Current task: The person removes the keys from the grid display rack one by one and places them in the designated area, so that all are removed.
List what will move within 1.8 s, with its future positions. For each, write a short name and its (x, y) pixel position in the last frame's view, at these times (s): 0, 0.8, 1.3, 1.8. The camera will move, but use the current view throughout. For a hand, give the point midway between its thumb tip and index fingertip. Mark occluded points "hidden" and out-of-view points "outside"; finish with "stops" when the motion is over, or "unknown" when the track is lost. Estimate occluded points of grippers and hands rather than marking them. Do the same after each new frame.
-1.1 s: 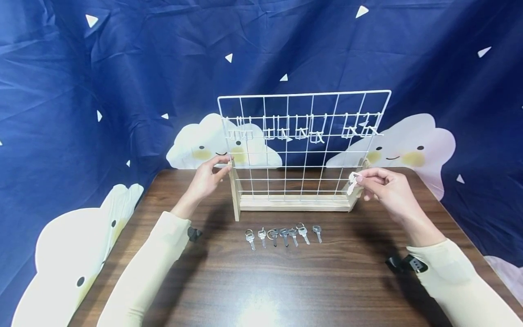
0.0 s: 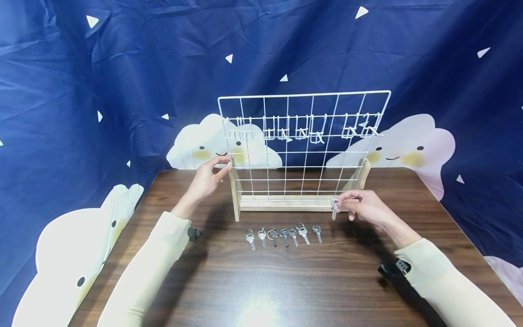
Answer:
silver key with ring: (335, 208) (329, 226) (329, 232) (331, 234)
right hand: (343, 203) (336, 221) (336, 229) (338, 230)

